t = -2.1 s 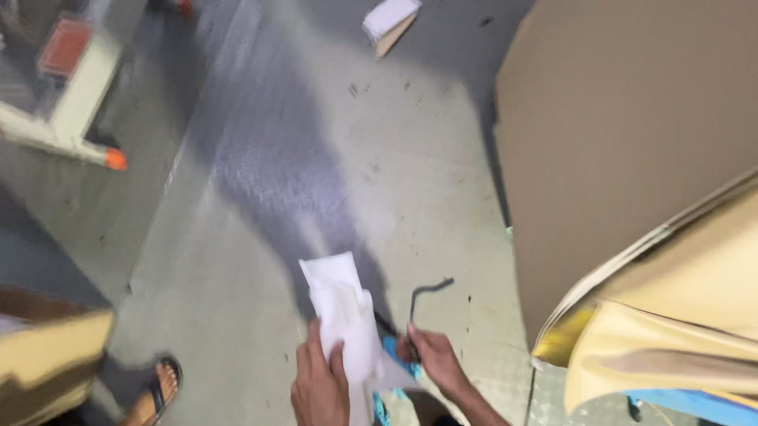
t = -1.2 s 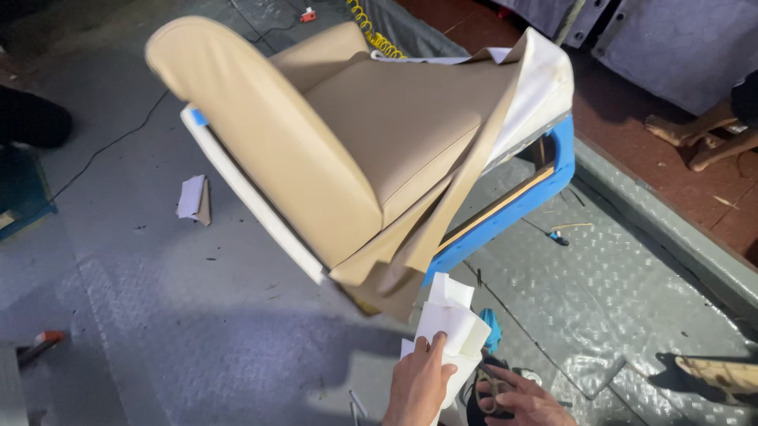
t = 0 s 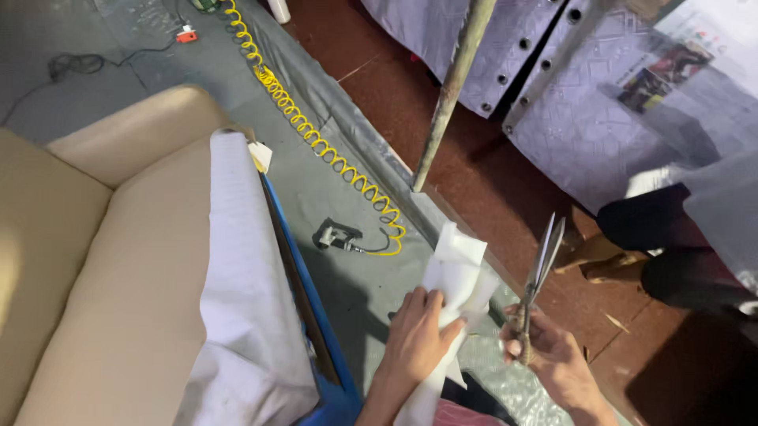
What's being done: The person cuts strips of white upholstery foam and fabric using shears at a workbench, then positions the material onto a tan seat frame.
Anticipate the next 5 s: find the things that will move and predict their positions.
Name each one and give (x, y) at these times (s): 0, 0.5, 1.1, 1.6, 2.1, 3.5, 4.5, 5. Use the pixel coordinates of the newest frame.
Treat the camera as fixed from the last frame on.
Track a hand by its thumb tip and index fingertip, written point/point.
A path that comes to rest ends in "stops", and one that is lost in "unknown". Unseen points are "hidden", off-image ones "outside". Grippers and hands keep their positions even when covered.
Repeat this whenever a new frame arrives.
large white foam sheet: (456, 290) (564, 72) outside outside outside outside outside outside
metal shears: (533, 290) (596, 87) outside outside outside hidden outside outside
left hand: (462, 323)/(440, 303) (569, 93)/(554, 79) outside outside unknown
right hand: (513, 346)/(507, 313) (586, 119)/(575, 103) outside outside outside outside outside outside

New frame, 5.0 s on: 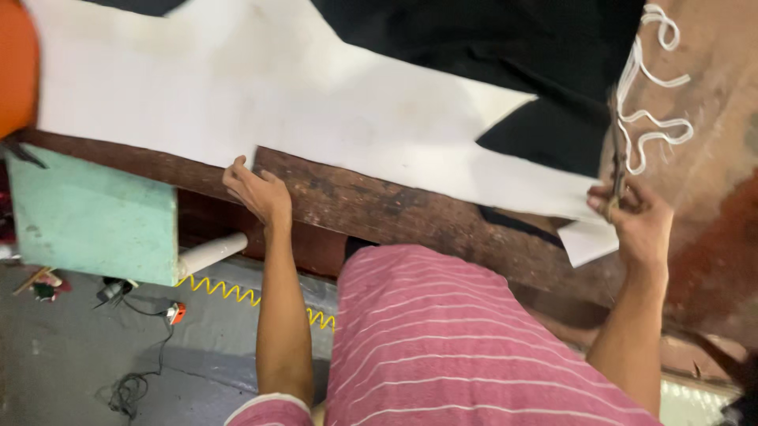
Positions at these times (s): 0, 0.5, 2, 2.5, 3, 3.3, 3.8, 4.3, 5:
large white foam sheet: (296, 95) (303, 103) (276, 96) (265, 81) (255, 84) (262, 83) (263, 83) (258, 86) (266, 77)
metal shears: (618, 166) (629, 186) (332, 184) (296, 166) (282, 161) (279, 160) (267, 156) (255, 152) (239, 146)
left hand: (269, 176)/(245, 159) (357, 168)/(330, 168) (248, 161)/(250, 162) (257, 160)/(263, 159) (251, 161)/(258, 159) (249, 158)/(259, 159) (246, 157)/(258, 157) (242, 158)/(256, 160) (198, 158)/(212, 161)
right hand: (594, 206)/(608, 182) (598, 217)/(622, 208) (353, 206)/(362, 200) (313, 186)/(328, 180) (300, 182)/(312, 176) (299, 181)/(311, 176) (286, 176)/(298, 170) (274, 169)/(286, 165) (257, 163)/(268, 162)

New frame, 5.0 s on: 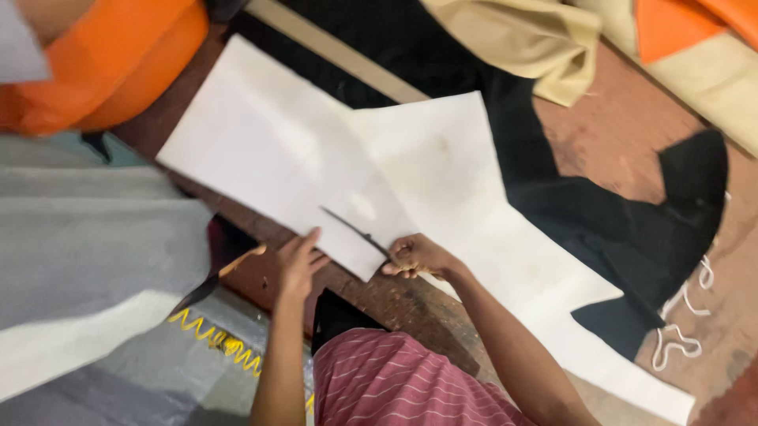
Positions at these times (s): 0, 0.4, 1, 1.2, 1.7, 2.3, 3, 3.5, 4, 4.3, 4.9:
large white foam sheet: (415, 183) (401, 192) (432, 180) (433, 179) (441, 183) (447, 177) (444, 177) (443, 170) (442, 167) stops
metal shears: (368, 239) (375, 231) (392, 212) (389, 209) (376, 201) (359, 186) (339, 172) (319, 159) (303, 152) (292, 143) (276, 133)
left hand: (317, 232)/(316, 231) (306, 201)/(301, 200) (350, 188)/(340, 187) (350, 186)/(344, 190) (347, 188)/(342, 189) (327, 172)/(325, 179) (307, 166)/(307, 171) (287, 154)/(290, 158) (262, 143)/(269, 147) (254, 133)/(261, 137) (251, 134)/(258, 136)
right hand: (385, 266)/(392, 265) (390, 262)/(399, 262) (407, 245)/(408, 240) (403, 240)/(409, 237) (392, 232)/(400, 229) (376, 216)/(384, 215) (358, 200)/(361, 199) (338, 189)/(346, 186) (322, 180)/(329, 178) (313, 171)/(317, 168) (298, 156)/(299, 155)

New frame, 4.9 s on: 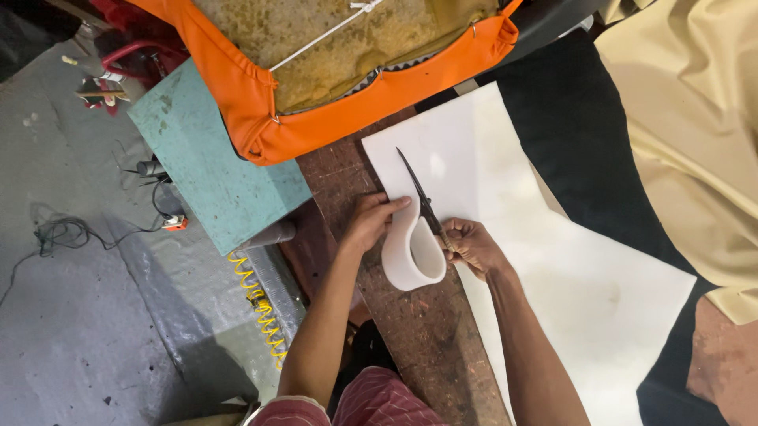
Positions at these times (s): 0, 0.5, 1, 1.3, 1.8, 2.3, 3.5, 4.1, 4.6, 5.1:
metal shears: (426, 207) (417, 193) (414, 181) (413, 202) (487, 240) (521, 345) outside outside stops
narrow white foam strip: hidden hidden hidden (396, 257) (435, 328) (426, 280) (400, 283) (418, 307) (417, 312) (419, 318)
left hand: (406, 199)/(407, 198) (395, 165)/(395, 167) (398, 172)/(399, 175) (399, 199)/(398, 199) (453, 283)/(453, 274) (411, 198)/(403, 187) (425, 365)/(395, 350) (439, 391)/(440, 383) (443, 401)/(442, 392) (445, 406)/(445, 397)
right hand: (436, 239)/(437, 236) (427, 227)/(428, 221) (420, 216)/(424, 214) (422, 234)/(425, 232) (465, 296)/(466, 278) (498, 386)/(504, 376) outside outside stops

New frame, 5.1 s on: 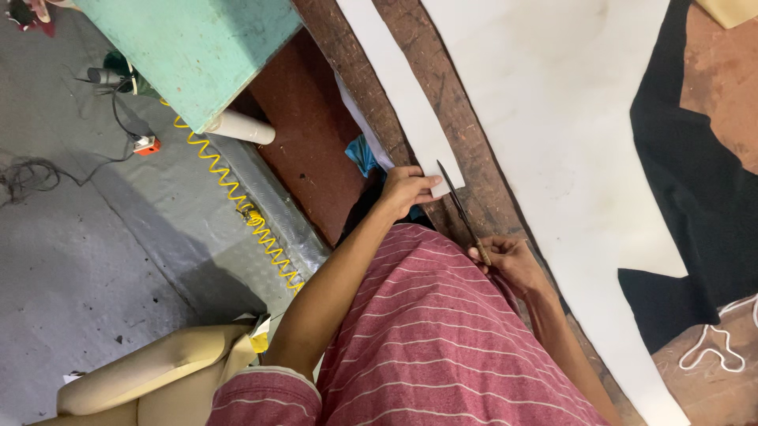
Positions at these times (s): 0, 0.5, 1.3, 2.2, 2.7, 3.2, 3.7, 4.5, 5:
metal shears: (461, 211) (463, 204) (467, 208) (466, 207) (467, 205) (468, 206) (469, 203) (471, 199) (476, 201)
narrow white foam strip: (400, 85) (403, 93) (406, 99) (417, 119) (424, 128) (424, 128) (436, 137) (443, 146) (448, 151)
left hand: (438, 178)/(438, 176) (442, 173)/(443, 176) (439, 164)/(441, 166) (446, 177)/(445, 179) (444, 173)/(444, 173) (438, 159)/(439, 161) (446, 169)/(448, 171) (449, 168)/(449, 169) (443, 150)/(444, 151)
right hand: (473, 253)/(472, 252) (475, 247)/(474, 245) (477, 249)/(477, 247) (477, 249)/(476, 245) (476, 245)/(475, 241) (477, 247)/(475, 240) (479, 243)/(478, 240) stops

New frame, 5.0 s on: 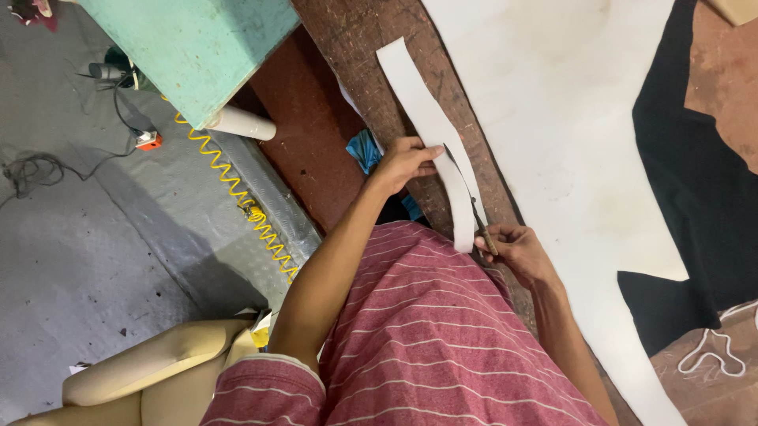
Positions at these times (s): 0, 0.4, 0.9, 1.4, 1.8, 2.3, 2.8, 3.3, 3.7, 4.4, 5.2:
metal shears: (473, 202) (477, 209) (475, 202) (471, 198) (471, 186) (469, 180) (475, 191) (463, 161) (472, 175) (478, 182) (481, 172)
narrow white foam strip: (445, 151) (454, 161) (452, 164) (455, 175) (465, 180) (470, 189) (467, 194) (480, 194) (477, 201) (479, 202) (491, 202)
left hand: (440, 150)/(441, 151) (445, 162)/(445, 163) (440, 149)/(442, 153) (449, 165)/(448, 168) (444, 153)/(445, 157) (449, 161)/(448, 161) (449, 161)/(449, 161) (447, 147)/(448, 148) (452, 156)/(452, 155) (449, 141)/(451, 145) (453, 142)/(453, 143)
right hand: (479, 243)/(478, 239) (480, 241)/(480, 237) (481, 242)/(480, 236) (481, 239)/(480, 235) (486, 241)/(485, 237) (488, 238)/(483, 232) (488, 240)/(483, 232) (485, 244)/(485, 236) (490, 238)/(487, 229) stops

